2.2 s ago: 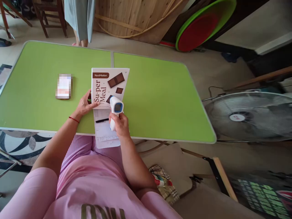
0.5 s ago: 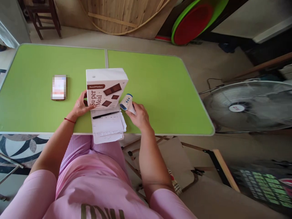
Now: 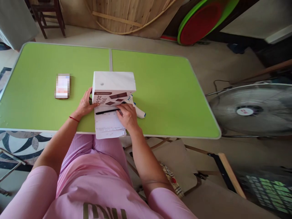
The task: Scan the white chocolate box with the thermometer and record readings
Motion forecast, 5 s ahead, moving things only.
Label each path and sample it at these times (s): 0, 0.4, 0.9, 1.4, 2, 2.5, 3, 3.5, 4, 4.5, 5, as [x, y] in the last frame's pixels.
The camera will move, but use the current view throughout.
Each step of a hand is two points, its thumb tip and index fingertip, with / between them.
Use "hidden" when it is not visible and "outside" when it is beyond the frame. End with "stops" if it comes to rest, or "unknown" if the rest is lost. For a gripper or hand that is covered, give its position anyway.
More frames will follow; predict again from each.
black pen: [107, 111] [109, 112] [125, 110] [114, 113] [111, 113] [112, 112] stops
left hand: [100, 105]/[95, 90] [96, 109]/[88, 92] [96, 115]/[91, 107] [95, 117]/[96, 115] stops
right hand: [118, 111]/[114, 108] [119, 112]/[116, 112] [108, 107]/[110, 109] [102, 109]/[103, 112] stops

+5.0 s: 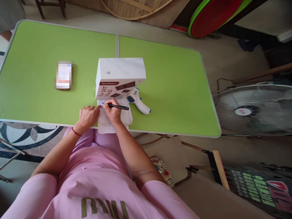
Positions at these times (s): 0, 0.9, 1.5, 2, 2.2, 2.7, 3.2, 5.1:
white Super Meal chocolate box: [119, 78] [119, 78] [119, 78] [119, 77] [118, 75] [111, 73] [111, 72] [113, 73]
white and blue infrared thermometer: [138, 101] [138, 101] [138, 101] [135, 99] [134, 97] [120, 100] [115, 98] [134, 97]
left hand: [96, 110]/[99, 109] [96, 109]/[98, 108] [100, 112]/[99, 107] [100, 95]/[96, 80] [101, 92]/[96, 79] [97, 86]/[93, 81] [96, 85]/[94, 82] [99, 90]/[93, 79]
right hand: [105, 103]/[106, 106] [104, 102]/[105, 105] [121, 106]/[117, 104] [125, 106]/[125, 99] [132, 104]/[135, 99] [115, 103]/[114, 106] [109, 99]/[107, 102] [129, 102]/[134, 95]

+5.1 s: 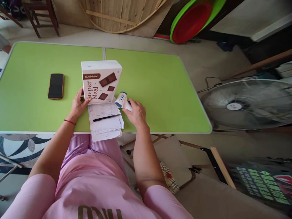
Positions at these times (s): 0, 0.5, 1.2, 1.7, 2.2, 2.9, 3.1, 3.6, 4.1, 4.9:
left hand: [91, 98]/[86, 88] [91, 101]/[86, 91] [92, 119]/[93, 115] stops
right hand: [122, 107]/[126, 100] [112, 116]/[110, 115] [96, 112]/[99, 113] stops

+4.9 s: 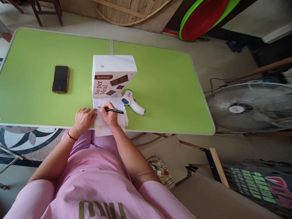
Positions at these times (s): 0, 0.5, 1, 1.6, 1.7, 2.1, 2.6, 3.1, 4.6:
white Super Meal chocolate box: [113, 76] [113, 76] [113, 76] [114, 69] [114, 68] [114, 67] [111, 65] [112, 65] hidden
white and blue infrared thermometer: [133, 102] [133, 102] [133, 102] [133, 102] [132, 96] [133, 88] [112, 81] [112, 85] [127, 99]
black pen: [111, 110] [116, 110] [124, 117] [108, 107] [105, 105] stops
right hand: [100, 107]/[103, 110] [105, 104]/[106, 107] [122, 109]/[117, 108] [122, 107]/[118, 99] [126, 105]/[128, 97] [126, 101]/[128, 100] [110, 97]/[108, 102] [110, 96]/[108, 101] [122, 107]/[122, 102]

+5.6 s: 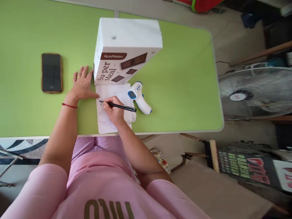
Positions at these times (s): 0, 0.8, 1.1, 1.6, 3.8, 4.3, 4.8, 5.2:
white Super Meal chocolate box: [125, 51] [125, 51] [125, 51] [125, 51] [125, 51] [119, 50] [118, 64] [118, 65]
white and blue infrared thermometer: [140, 98] [140, 98] [140, 98] [140, 98] [140, 98] [140, 98] [138, 94] [150, 92]
black pen: [119, 106] [119, 106] [118, 106] [118, 107] [120, 116] [111, 106] stops
left hand: [100, 99]/[95, 67] [100, 99]/[94, 69] [100, 99]/[94, 68] [99, 99]/[94, 68] [102, 88]/[93, 59] [104, 76]/[94, 64] [107, 83]/[98, 74] [107, 83]/[98, 74]
right hand: [102, 102]/[104, 104] [103, 102]/[104, 104] [102, 103]/[104, 104] [103, 102]/[104, 103] [123, 103]/[117, 100] [118, 109]/[111, 102] [132, 103]/[133, 93] [135, 98]/[140, 93]

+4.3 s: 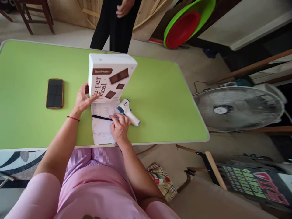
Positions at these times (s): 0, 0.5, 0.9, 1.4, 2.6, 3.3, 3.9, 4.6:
white Super Meal chocolate box: [110, 77] [110, 87] [110, 87] [110, 85] [110, 86] [110, 86] [113, 83] [116, 83]
white and blue infrared thermometer: [128, 113] [128, 110] [136, 107] [115, 112] [115, 112] [131, 109] [129, 113] [129, 113]
left hand: [100, 95]/[92, 85] [102, 100]/[95, 93] [102, 101]/[95, 93] [102, 100]/[95, 93] [103, 101]/[95, 93] [99, 99]/[94, 93] [100, 99]/[95, 85] [95, 113]/[95, 90]
right hand: [114, 123]/[108, 116] [126, 117]/[127, 108] [128, 112]/[132, 109] [110, 113]/[108, 112] [111, 114]/[109, 115] [127, 116]/[132, 108] [114, 120]/[111, 117] [99, 117]/[101, 117]

